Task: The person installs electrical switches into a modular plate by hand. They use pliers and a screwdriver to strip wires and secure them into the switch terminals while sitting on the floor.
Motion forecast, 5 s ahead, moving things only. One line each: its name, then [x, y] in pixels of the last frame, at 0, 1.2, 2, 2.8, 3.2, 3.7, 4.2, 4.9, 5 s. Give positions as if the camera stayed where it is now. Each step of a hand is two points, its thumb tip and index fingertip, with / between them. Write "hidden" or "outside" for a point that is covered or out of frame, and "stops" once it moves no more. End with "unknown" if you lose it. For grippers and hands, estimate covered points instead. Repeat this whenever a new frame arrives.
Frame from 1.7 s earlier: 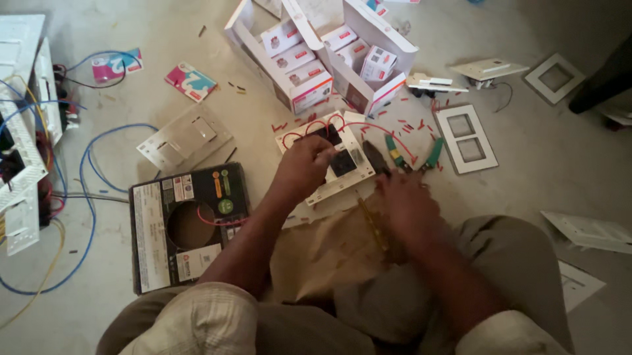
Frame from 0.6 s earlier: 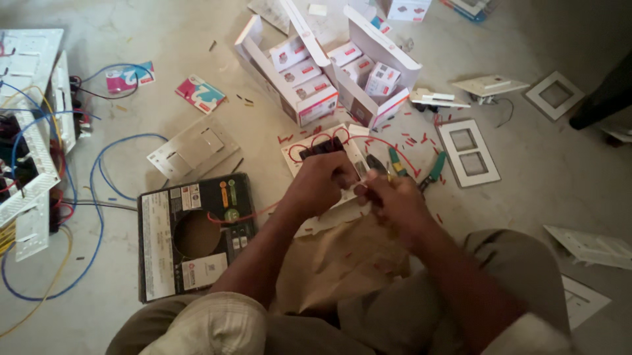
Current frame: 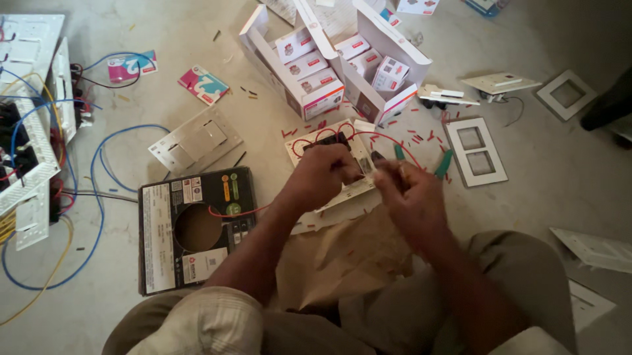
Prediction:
white modular plate with black switches: [331, 153] [331, 153] [331, 153] [323, 157] [318, 164] [321, 165] [323, 165] [326, 162] [328, 161]
yellow tester screwdriver: [402, 176] hidden hidden [390, 171] [385, 180] [379, 182] [407, 165] stops
long red wire: [252, 211] [258, 209] [360, 165] [260, 235] [245, 245] [241, 249] [236, 222] stops
left hand: [350, 171]/[350, 173] [353, 175]/[352, 175] [346, 171]/[344, 174] [343, 183]/[343, 182] [336, 178]/[332, 181] [340, 194]/[331, 190] [317, 163]/[302, 145] [334, 164]/[290, 158] [333, 167]/[283, 158]
right hand: [378, 176]/[375, 174] [368, 174]/[367, 173] [396, 157]/[390, 164] [392, 173]/[397, 167] [374, 184]/[382, 171] [370, 185]/[377, 173] [401, 168]/[398, 171] [402, 173]/[405, 171] [393, 179]/[399, 173]

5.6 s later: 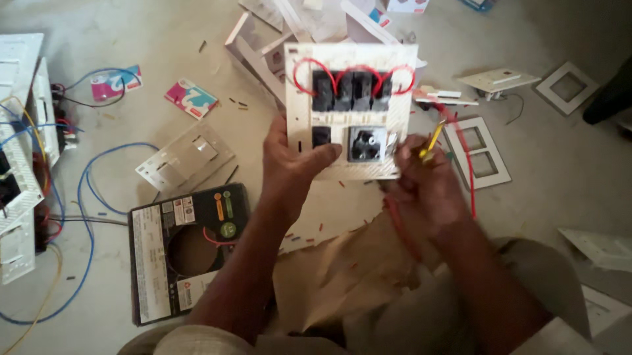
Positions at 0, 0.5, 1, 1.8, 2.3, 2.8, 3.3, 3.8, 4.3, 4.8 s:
white modular plate with black switches: [349, 111] [364, 103] [333, 145] [328, 159] [325, 160] [327, 161] [326, 161] [334, 182] [336, 194] [336, 194]
yellow tester screwdriver: [433, 141] [435, 144] [386, 186] [383, 190] [375, 192] [377, 192] [377, 190] [389, 189] [383, 176] [385, 170]
long red wire: [222, 243] [222, 243] [222, 243] [222, 243] [222, 243] [222, 243] [222, 243] [222, 243] [232, 245] [252, 244]
left hand: [337, 150]/[319, 115] [350, 152]/[323, 115] [337, 167]/[307, 148] [336, 171]/[307, 151] [333, 174]/[305, 156] [334, 176]/[304, 156] [335, 174]/[304, 157] [328, 178]/[291, 180] [333, 154]/[335, 135] [356, 161]/[351, 146]
right hand: [402, 157]/[409, 153] [406, 152]/[413, 148] [381, 193]/[386, 180] [368, 195]/[374, 183] [365, 200]/[368, 184] [366, 195]/[372, 185] [366, 193]/[369, 185] [377, 191]/[381, 183] [374, 178]/[366, 169] [356, 178]/[350, 181]

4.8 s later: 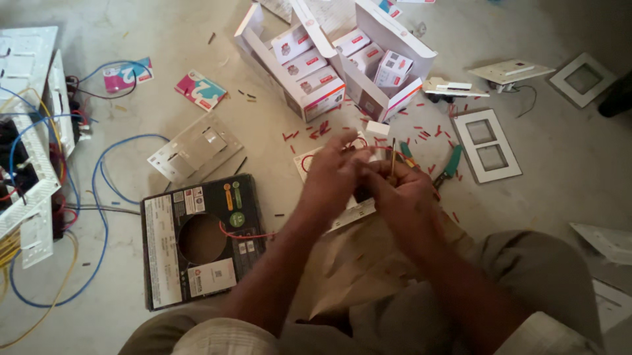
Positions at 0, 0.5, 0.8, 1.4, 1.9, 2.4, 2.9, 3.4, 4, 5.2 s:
white modular plate with black switches: [341, 184] [341, 184] [341, 184] [341, 184] [345, 179] [348, 177] [347, 177] [353, 167] [352, 156] [368, 153]
yellow tester screwdriver: [393, 163] [379, 164] [389, 163] [380, 170] [385, 188] [389, 200] [388, 198] [386, 192] [386, 178] [386, 182]
long red wire: [259, 236] [323, 224] [314, 226] [325, 233] [257, 255] [336, 245] [333, 245] [259, 257] [348, 224] [259, 256]
left hand: [363, 153]/[359, 138] [350, 147]/[352, 147] [347, 160]/[343, 166] [348, 156]/[351, 161] [358, 190]/[295, 173] [358, 186]/[313, 177] [358, 187]/[323, 180] [357, 188]/[323, 175] [358, 182]/[324, 164] [367, 186]/[332, 147]
right hand: [364, 171]/[358, 174] [356, 178]/[351, 180] [367, 171]/[365, 169] [357, 183]/[352, 180] [377, 216]/[378, 219] [373, 211]/[375, 216] [375, 206]/[375, 211] [370, 201]/[378, 199] [374, 192]/[375, 194] [365, 188]/[367, 189]

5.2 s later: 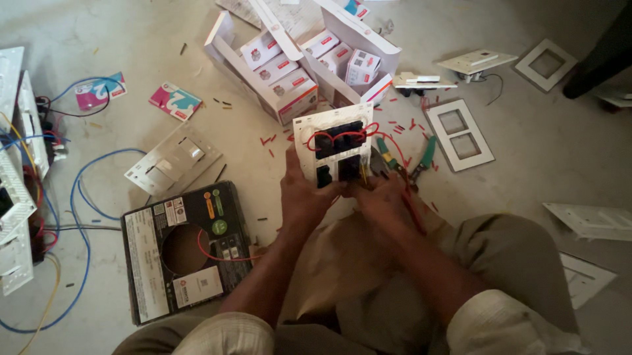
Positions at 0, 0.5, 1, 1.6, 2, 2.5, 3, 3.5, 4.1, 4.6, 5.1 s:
yellow tester screwdriver: [365, 177] [377, 195] [387, 186] [379, 189] [373, 187] [369, 190] [371, 186] stops
left hand: [344, 183]/[307, 146] [341, 177]/[306, 143] [337, 176]/[306, 145] stops
right hand: [345, 185]/[348, 185] [379, 198]/[380, 181] [377, 184]/[381, 177] [366, 185]/[380, 178] [363, 184]/[378, 181] [364, 191]/[373, 183] [362, 186]/[378, 184] [364, 186]/[379, 188] [362, 190]/[377, 182] [362, 188]/[376, 185] [361, 188]/[381, 187]

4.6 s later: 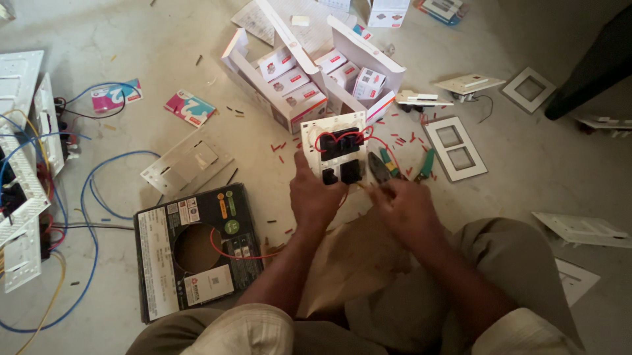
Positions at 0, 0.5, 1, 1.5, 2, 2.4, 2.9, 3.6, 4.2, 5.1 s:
yellow tester screwdriver: [376, 190] [374, 192] [374, 189] [372, 193] [369, 192] [370, 191] [369, 188] [362, 189] hidden hidden

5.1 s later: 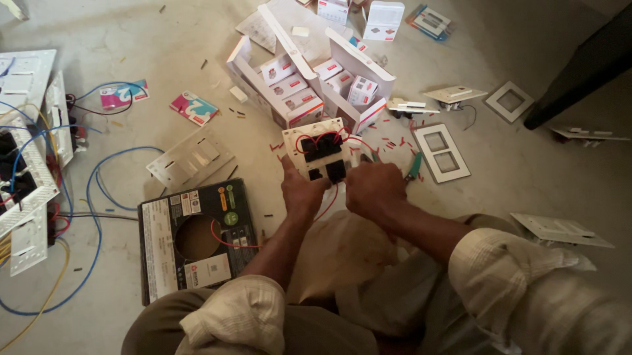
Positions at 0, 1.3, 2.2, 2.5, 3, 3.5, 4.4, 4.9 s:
white modular plate with black switches: [319, 156] [329, 169] [324, 193] stops
red-handled pliers: [366, 161] [366, 161] [366, 161] [366, 161] hidden hidden [383, 209] [348, 222]
long red wire: [247, 247] [330, 209] [329, 223] [332, 198] [321, 196] [245, 230] [236, 226] [240, 223]
left hand: [330, 179]/[297, 159] [332, 193]/[301, 188] [315, 232]/[310, 231] [320, 196]/[321, 200] [305, 205]/[306, 208] [300, 209]/[301, 212] [294, 204]/[296, 205] [296, 197]/[295, 200]
right hand: [356, 189]/[359, 192] [365, 204]/[360, 201] [349, 210]/[342, 203] [344, 206]/[340, 199] [341, 201]/[345, 191] [352, 192]/[354, 182] [386, 205]/[373, 200] [353, 243]/[345, 240]

